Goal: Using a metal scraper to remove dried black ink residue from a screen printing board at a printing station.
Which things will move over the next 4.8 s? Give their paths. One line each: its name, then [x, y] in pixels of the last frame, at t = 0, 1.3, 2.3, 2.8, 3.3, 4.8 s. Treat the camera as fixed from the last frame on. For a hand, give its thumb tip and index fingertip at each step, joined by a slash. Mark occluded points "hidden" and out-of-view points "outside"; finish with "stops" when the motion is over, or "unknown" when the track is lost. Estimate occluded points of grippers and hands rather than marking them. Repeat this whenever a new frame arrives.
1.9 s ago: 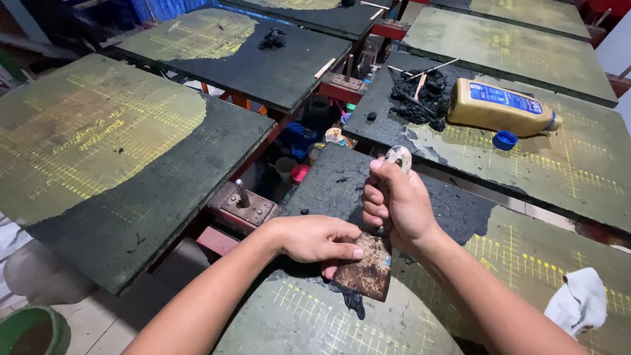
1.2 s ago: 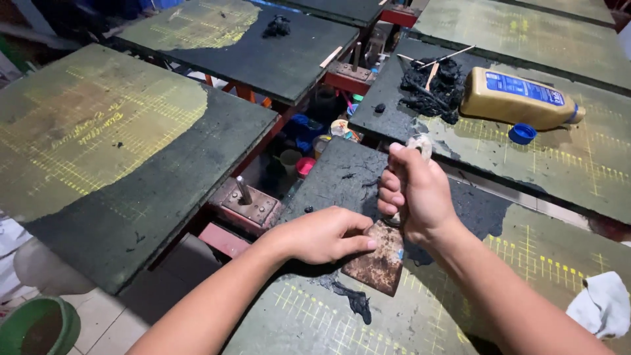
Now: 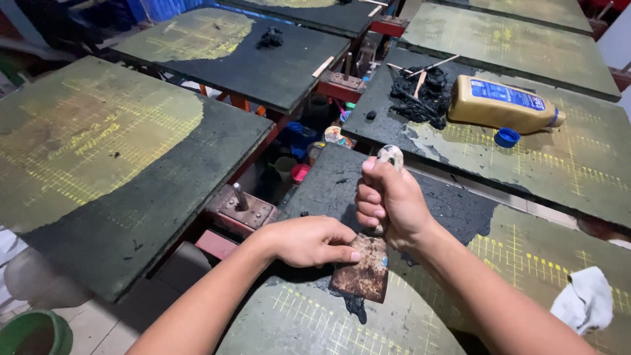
left hand: [354, 250]/[342, 258] [358, 260]/[341, 264] [357, 255]/[353, 253] [354, 265]/[336, 263] [361, 262]/[352, 263] [359, 250]/[353, 255]
right hand: [362, 160]/[375, 181] [371, 163]/[379, 179] [377, 152]/[378, 172] [358, 157]/[367, 182] [401, 138]/[382, 169] [379, 150]/[386, 176]

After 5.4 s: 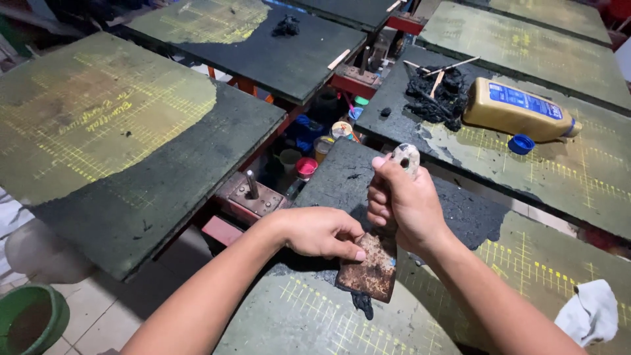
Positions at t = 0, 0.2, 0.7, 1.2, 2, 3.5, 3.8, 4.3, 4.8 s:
rusty metal scraper: [379, 242] [378, 239] [391, 229] [385, 237] [386, 239] [392, 234] [391, 244] [390, 245] [393, 235]
left hand: [361, 253]/[352, 254] [359, 253]/[350, 255] [372, 241]/[360, 246] [367, 250]/[352, 254] [365, 255]/[346, 256] [374, 251]/[368, 251] [366, 261]/[355, 263] [371, 261]/[356, 265] [372, 250]/[357, 253]
right hand: [373, 158]/[382, 184] [370, 159]/[381, 186] [409, 133]/[396, 162] [383, 150]/[391, 177] [383, 153]/[393, 183] [395, 155]/[406, 176] [387, 164]/[402, 187] [389, 161]/[398, 181] [399, 151]/[405, 172]

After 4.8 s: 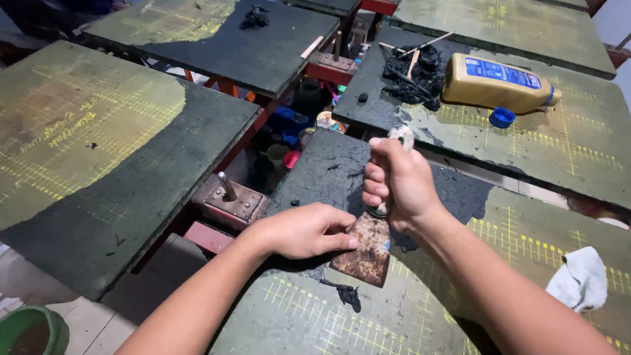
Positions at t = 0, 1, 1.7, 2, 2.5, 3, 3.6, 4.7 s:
rusty metal scraper: [374, 224] [368, 235] [366, 230] [364, 236] [359, 234] [379, 214] [364, 234] [373, 222]
left hand: [354, 242]/[340, 246] [349, 257]/[337, 258] [346, 249]/[332, 252] [346, 256]/[331, 257] [343, 257]/[326, 256] [353, 232]/[340, 239] [343, 255]/[335, 255] [345, 239]/[339, 244]
right hand: [372, 137]/[380, 158] [360, 156]/[371, 171] [363, 145]/[373, 165] [357, 152]/[368, 171] [345, 154]/[356, 169] [393, 124]/[394, 143] [351, 148]/[361, 169] [377, 130]/[376, 155]

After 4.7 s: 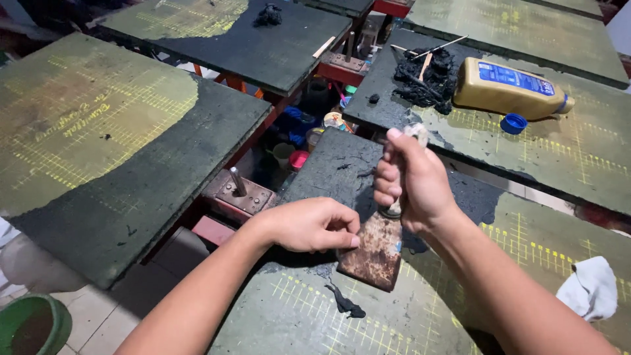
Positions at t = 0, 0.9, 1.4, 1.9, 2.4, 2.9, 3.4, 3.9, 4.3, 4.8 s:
rusty metal scraper: [384, 223] [368, 235] [382, 223] [362, 225] [363, 228] [364, 234] [366, 234] [358, 239] [368, 225] [388, 201]
peeled black ink scrap: [346, 304] [346, 304] [346, 304] [346, 304] [346, 304] [346, 304] [346, 304] [346, 304] [339, 306] [356, 276]
left hand: [354, 239]/[349, 243] [343, 259]/[334, 258] [350, 240]/[347, 239] [339, 255]/[329, 254] [340, 259]/[330, 256] [343, 270]/[329, 265] [337, 254]/[342, 252] [344, 265]/[332, 263] [350, 245]/[335, 257] [372, 270]/[356, 270]
right hand: [392, 131]/[389, 156] [361, 145]/[365, 175] [389, 130]/[390, 154] [346, 137]/[350, 161] [343, 146]/[348, 167] [341, 153]/[346, 174] [351, 152]/[357, 172] [341, 157]/[350, 178] [384, 118]/[368, 149] [433, 95]/[407, 125]

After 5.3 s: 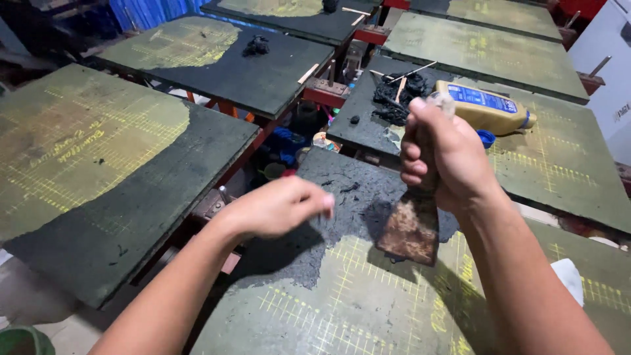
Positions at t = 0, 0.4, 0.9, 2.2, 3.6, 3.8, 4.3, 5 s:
rusty metal scraper: [418, 197] [412, 199] [378, 203] [377, 289] [400, 303] [391, 302] [374, 286] [369, 282]
peeled black ink scrap: [345, 242] [350, 214] [354, 183] stops
small black ink ball: [289, 214] [289, 214] [289, 215] hidden hidden [323, 240] [307, 242] hidden
left hand: [326, 208]/[328, 225] [355, 187]/[360, 174] [287, 227]/[289, 212] [325, 272]/[334, 232] [309, 268]/[317, 250] [316, 270]/[323, 260] [302, 249]/[315, 238] [337, 204]/[332, 207]
right hand: [415, 97]/[408, 126] [394, 117]/[395, 141] [380, 136]/[365, 138] [426, 322]/[397, 287] [445, 352]/[432, 303] [441, 347]/[398, 294] [409, 307]/[383, 279] [406, 304]/[372, 269]

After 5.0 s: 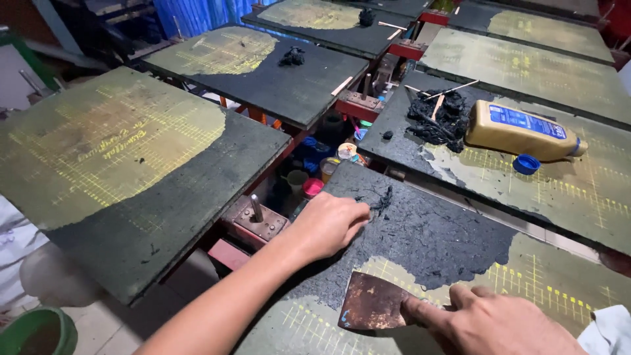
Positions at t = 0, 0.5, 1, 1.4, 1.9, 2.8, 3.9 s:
rusty metal scraper: [394, 308] [395, 305] [401, 311] [394, 308] [392, 309] [409, 213] [379, 230]
left hand: [365, 221]/[360, 224] [356, 222]/[350, 225] [339, 269]/[345, 255] [358, 241]/[364, 226] [357, 259]/[366, 231] [348, 217]/[354, 222] [339, 217]/[348, 225]
right hand: [435, 337]/[398, 294] [444, 329]/[404, 301] [453, 345]/[413, 307] [431, 339]/[414, 309] [424, 341]/[412, 306] [496, 226]/[452, 193] [436, 214]/[412, 195]

